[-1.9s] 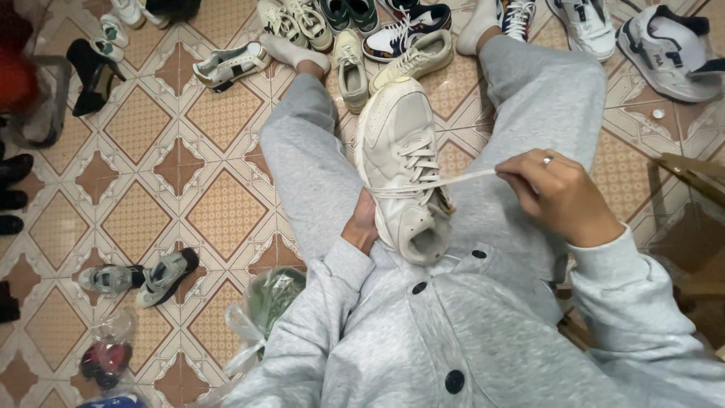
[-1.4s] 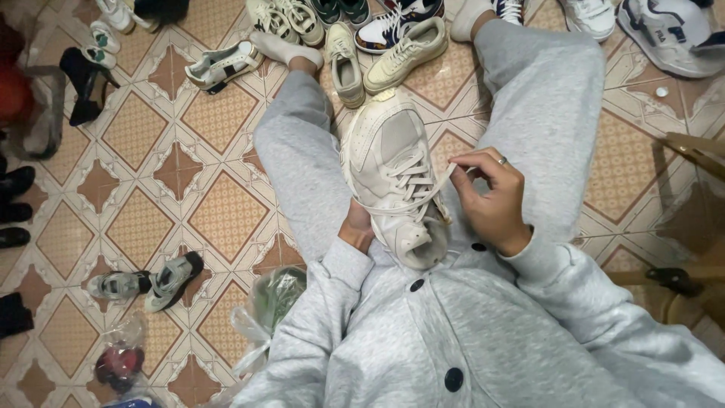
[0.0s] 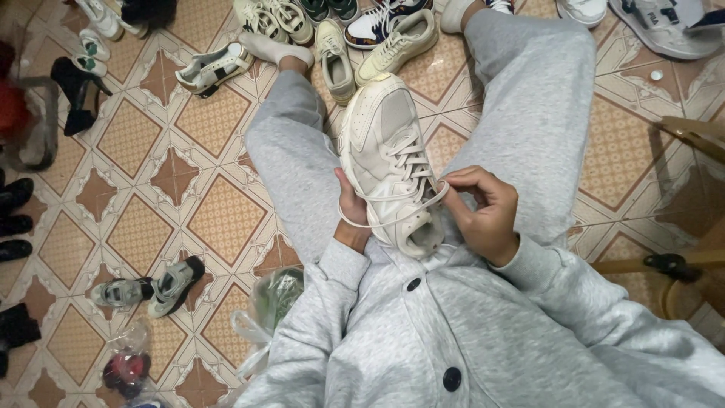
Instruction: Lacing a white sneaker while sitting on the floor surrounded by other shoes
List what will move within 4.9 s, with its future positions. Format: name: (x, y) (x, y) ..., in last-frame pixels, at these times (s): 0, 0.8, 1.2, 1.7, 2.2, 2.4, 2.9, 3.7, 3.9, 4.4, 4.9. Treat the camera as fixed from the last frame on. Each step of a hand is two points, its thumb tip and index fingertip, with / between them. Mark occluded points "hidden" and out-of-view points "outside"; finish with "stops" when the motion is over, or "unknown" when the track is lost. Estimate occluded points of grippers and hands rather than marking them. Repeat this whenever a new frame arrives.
off-white sneaker: (391, 165) (404, 146) (417, 140) (413, 144) (410, 137) (409, 135) (410, 137) (422, 149) (421, 148) (410, 144) (415, 140)
white shoelace: (406, 185) (418, 172) (422, 153) (410, 150) (419, 140) (418, 138) (420, 138) (430, 166) (429, 167) (417, 153) (417, 180)
left hand: (336, 173)/(372, 148) (369, 178)/(387, 152) (388, 164)/(395, 178) (323, 151)/(335, 179) (429, 175)/(426, 163) (431, 166)/(425, 166) (430, 168)/(422, 172) (364, 286)/(365, 287) (328, 307)/(332, 312) (380, 197)/(385, 172) (419, 151)/(430, 150)
right hand: (436, 184)/(445, 182) (448, 168)/(448, 154) (455, 161)/(457, 153) (440, 164)/(444, 154) (436, 165)/(437, 156) (437, 166)/(438, 155) (438, 165)/(440, 155) (444, 164)/(445, 152) (444, 163)/(446, 152) (435, 169)/(437, 159) (433, 169)/(435, 163)

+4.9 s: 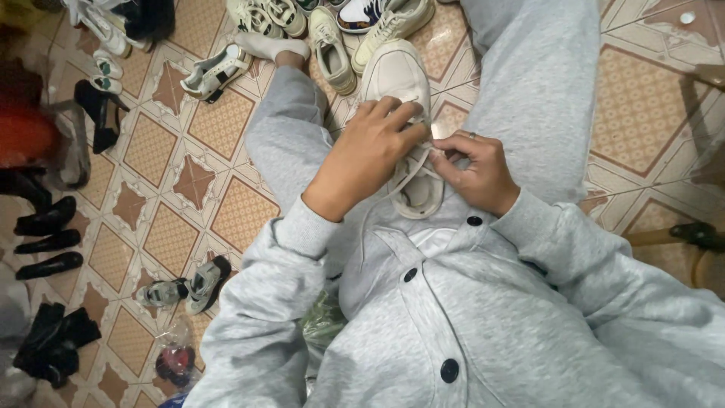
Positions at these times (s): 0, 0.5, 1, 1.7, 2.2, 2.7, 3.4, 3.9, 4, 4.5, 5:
off-white sneaker: (406, 125) (408, 130) (405, 126) (406, 125) (408, 128) (406, 131) (390, 145) (399, 166) (407, 169) (416, 185) (384, 177)
white shoelace: (412, 168) (415, 147) (413, 145) (412, 132) (414, 137) (414, 137) (406, 171) (411, 201) (417, 208) (414, 216) (400, 188)
left hand: (410, 137)/(421, 135) (401, 155)/(398, 142) (407, 161)/(406, 166) (422, 176)/(397, 162) (405, 182)/(395, 176) (379, 203)/(387, 195) (356, 291)/(357, 293) (418, 354)/(416, 356) (426, 380)/(425, 375) (411, 262)/(417, 255) (395, 224)/(400, 217)
right hand: (429, 153)/(431, 147) (432, 155)/(431, 144) (432, 154)/(430, 143) (434, 149)/(434, 138) (434, 151)/(434, 138) (433, 151)/(434, 139) (427, 168)/(429, 141) (428, 196)/(425, 191) (440, 203)/(433, 197) (429, 246)/(434, 243) (428, 196)/(429, 199)

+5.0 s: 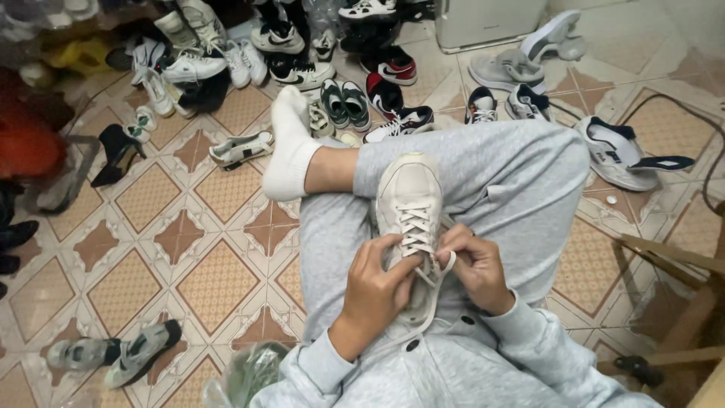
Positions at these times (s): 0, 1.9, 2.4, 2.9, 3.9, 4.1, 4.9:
off-white sneaker: (411, 229) (424, 235) (421, 236) (391, 222) (398, 222) stops
white shoelace: (421, 240) (460, 244) (448, 232) (435, 220) (439, 228) (438, 229) (436, 235)
left hand: (414, 266)/(419, 260) (398, 262)/(386, 237) (394, 235)/(424, 231) (363, 232)/(399, 220) (377, 236)/(400, 223) (380, 237)/(399, 224) (387, 239)/(398, 224)
right hand: (441, 253)/(439, 258) outside unknown

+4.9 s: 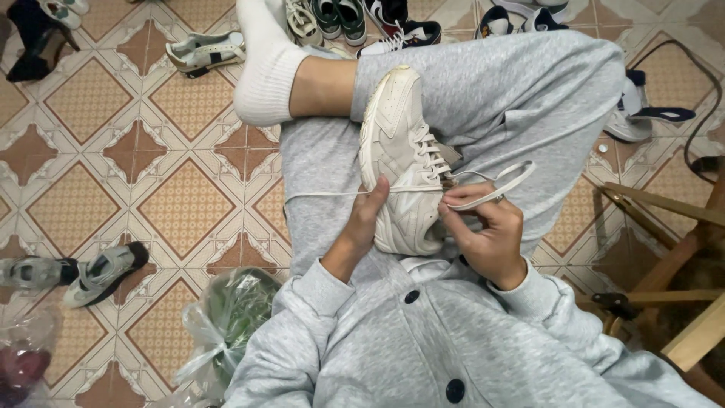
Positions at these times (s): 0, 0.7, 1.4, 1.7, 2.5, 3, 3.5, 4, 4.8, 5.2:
off-white sneaker: (402, 162) (401, 160) (400, 159) (400, 160) (402, 162) (404, 161) (403, 159) (380, 167) (386, 168) (385, 163)
white shoelace: (442, 177) (439, 174) (438, 173) (437, 173) (441, 176) (442, 174) (438, 176) (407, 187) stops
left hand: (386, 178)/(394, 163) (389, 174)/(395, 162) (388, 176)/(393, 159) (385, 174)/(390, 158) (388, 174)/(393, 166) (391, 175)/(397, 167) (420, 216)/(375, 187) (399, 230)/(398, 209) (387, 218)/(396, 210) (383, 222)/(386, 204)
right hand: (439, 207)/(445, 204) (444, 197)/(437, 200) (449, 193)/(449, 200) (448, 202)/(449, 205) (444, 199)/(444, 199) (444, 205)/(448, 195) (453, 200)/(443, 195) (410, 224)/(407, 220) (484, 207)/(472, 207) (547, 193)/(537, 191)

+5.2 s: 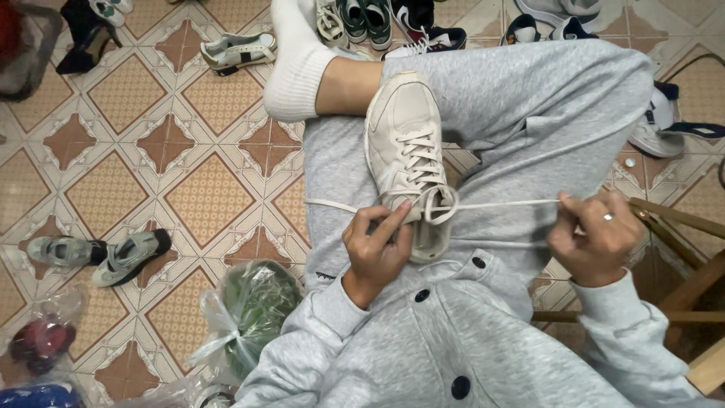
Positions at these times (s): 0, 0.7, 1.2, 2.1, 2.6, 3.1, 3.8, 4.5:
white shoelace: (432, 193) (420, 195) (419, 191) (417, 189) (418, 187) (425, 177) (433, 205) (437, 217)
left hand: (404, 222)/(408, 204) (400, 223)/(396, 205) (407, 216)/(411, 223) (416, 208)/(403, 209) (400, 196)/(388, 197) (421, 221)/(420, 237) (424, 214)/(433, 219) (416, 281)/(413, 258)
right hand: (572, 203)/(562, 200) (579, 190)/(581, 187) (455, 233)/(455, 219) (445, 223)/(443, 223) (444, 237)/(448, 226) (408, 238)/(405, 220) (477, 233)/(474, 215) (524, 188)/(539, 168)

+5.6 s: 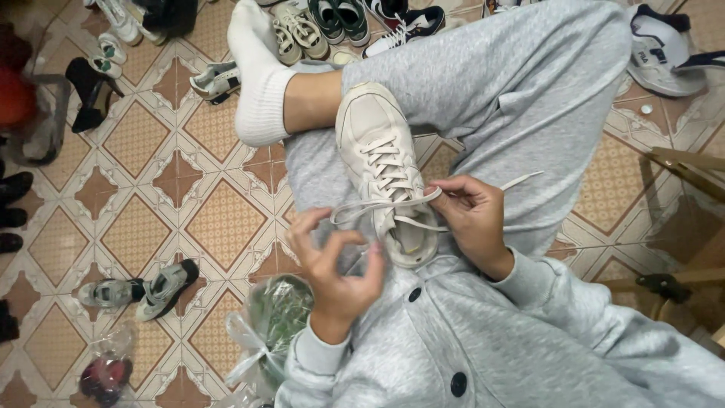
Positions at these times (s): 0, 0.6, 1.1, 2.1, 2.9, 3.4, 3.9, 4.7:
off-white sneaker: (386, 173) (385, 178) (389, 177) (389, 186) (395, 185) (396, 183) (390, 194) (391, 192)
white shoelace: (395, 194) (396, 192) (400, 191) (402, 194) (404, 211) (402, 215) (400, 220) (397, 222)
left hand: (376, 238)/(363, 241) (419, 218)/(413, 215) (424, 213)/(419, 212) (417, 243)/(411, 249) (306, 378)/(291, 394) unknown
right hand: (428, 191)/(430, 183) (421, 200)/(429, 198) (426, 208)/(435, 206) (427, 208)/(434, 204) (427, 209)/(430, 200) (427, 203)/(432, 199) (422, 211)/(425, 204) (420, 222)/(428, 205)

